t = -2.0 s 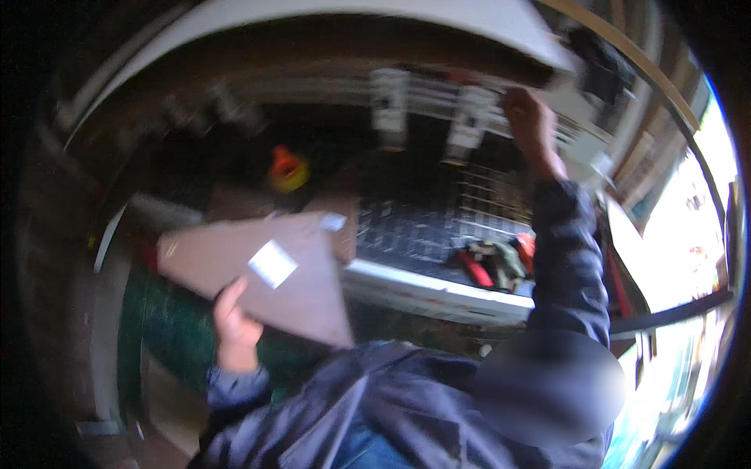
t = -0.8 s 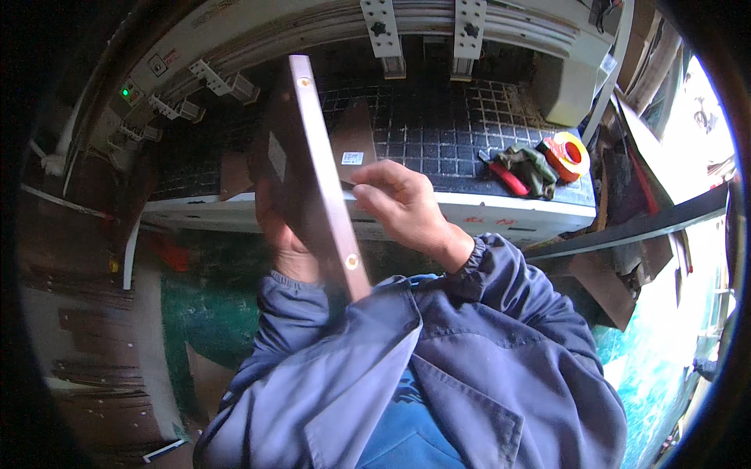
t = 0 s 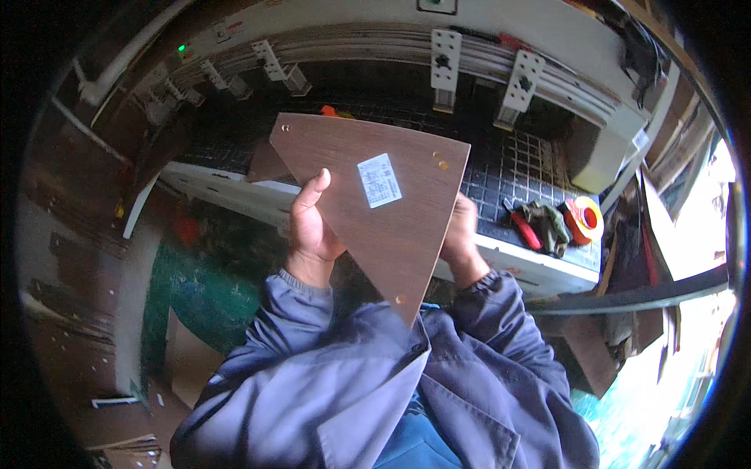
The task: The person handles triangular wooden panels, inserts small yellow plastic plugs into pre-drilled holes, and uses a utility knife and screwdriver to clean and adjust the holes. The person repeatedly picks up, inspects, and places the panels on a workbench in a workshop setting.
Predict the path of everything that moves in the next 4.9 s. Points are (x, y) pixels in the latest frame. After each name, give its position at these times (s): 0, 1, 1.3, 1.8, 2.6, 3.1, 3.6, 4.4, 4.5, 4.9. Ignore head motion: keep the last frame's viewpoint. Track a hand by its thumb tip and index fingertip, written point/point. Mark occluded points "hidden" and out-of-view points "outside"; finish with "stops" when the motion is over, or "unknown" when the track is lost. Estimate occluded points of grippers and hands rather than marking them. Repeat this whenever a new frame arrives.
triangular brown wooden panel with white label: (375, 193) (371, 182) (377, 182) (379, 178) (369, 172) (358, 169) (360, 167) (353, 162) (347, 158) (384, 165)
small yellow plastic plug: hidden (364, 138) (372, 133) (380, 132) (371, 126) (358, 127) (349, 125) hidden hidden hidden
left hand: (320, 172)/(348, 161) (406, 222)/(401, 213) (410, 220)/(407, 215) (411, 219)/(408, 222) (411, 217)/(396, 208) (396, 214)/(386, 198) (401, 217)/(390, 205) (407, 211)/(388, 185) (407, 211)/(387, 182) (392, 220)/(376, 188)
right hand: (431, 195)/(426, 195) (376, 155)/(378, 138) (382, 147)/(379, 130) (393, 137)/(390, 126) (373, 178)/(376, 124) (374, 164)/(369, 124) (364, 159)/(360, 124) (363, 178)/(349, 129) (360, 186)/(344, 133) (321, 228)/(323, 134)

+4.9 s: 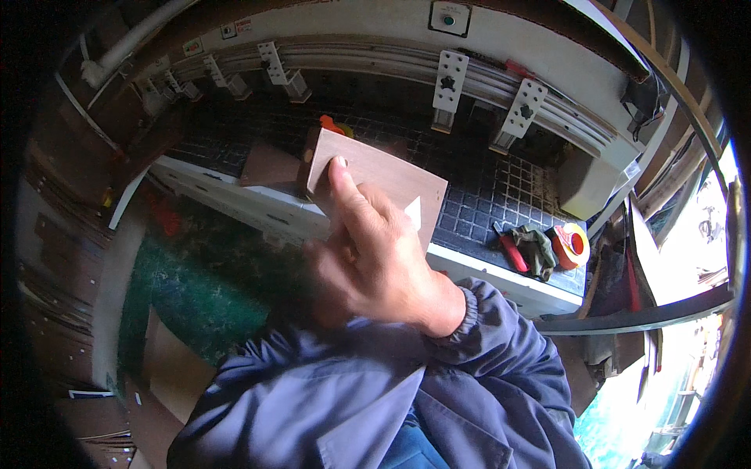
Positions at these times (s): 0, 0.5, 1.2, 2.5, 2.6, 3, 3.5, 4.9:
triangular brown wooden panel with white label: (387, 188) (374, 200) (378, 199) (389, 194) (389, 195) (385, 202) (387, 202) (391, 187)
small yellow plastic plug: hidden (309, 158) (268, 151) (352, 214) (351, 217) (348, 208) (353, 217) (376, 207)
left hand: (391, 242)/(378, 209) (373, 248)/(362, 213) (361, 213)/(365, 189) (373, 236)/(381, 212) (372, 237)/(380, 213) (364, 241)/(374, 217) (364, 242)/(374, 220) (378, 227)/(391, 208)
right hand: (325, 248)/(336, 155) (307, 278)/(309, 197) (464, 256)/(484, 226) (367, 242)/(362, 218) (365, 247)/(362, 223) (358, 262)/(363, 211) (370, 260)/(373, 211) (383, 222)/(385, 216)

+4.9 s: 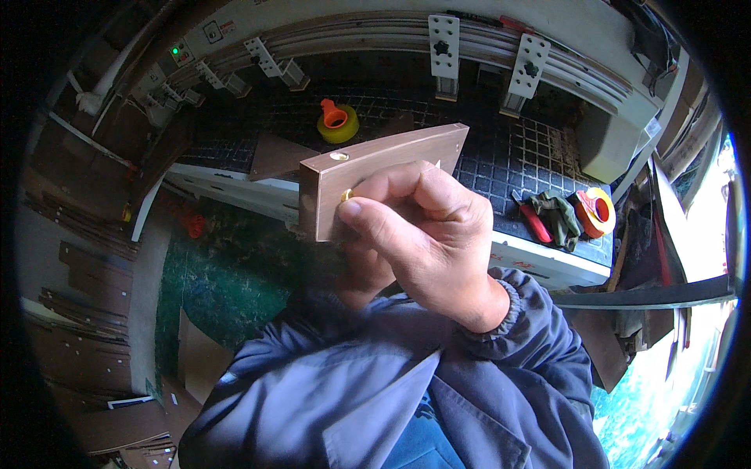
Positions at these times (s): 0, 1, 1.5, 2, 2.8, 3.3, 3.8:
triangular brown wooden panel with white label: (385, 166) (381, 169) (381, 166) (425, 211) (478, 145) (486, 136) (484, 126)
small yellow plastic plug: (346, 196) (309, 171) (280, 143) (342, 170) hidden hidden hidden
left hand: (375, 211)/(388, 189) (374, 204)/(390, 185) (371, 194)/(374, 176) (398, 203)/(400, 195) (419, 169)/(416, 150) (404, 160)/(401, 135) (397, 180)/(392, 148)
right hand: (356, 211)/(358, 204) (355, 213)/(347, 170) (427, 213)/(429, 167) (463, 247)/(464, 247) (501, 162)/(499, 169) (507, 153)/(515, 156) (492, 153)/(504, 137)

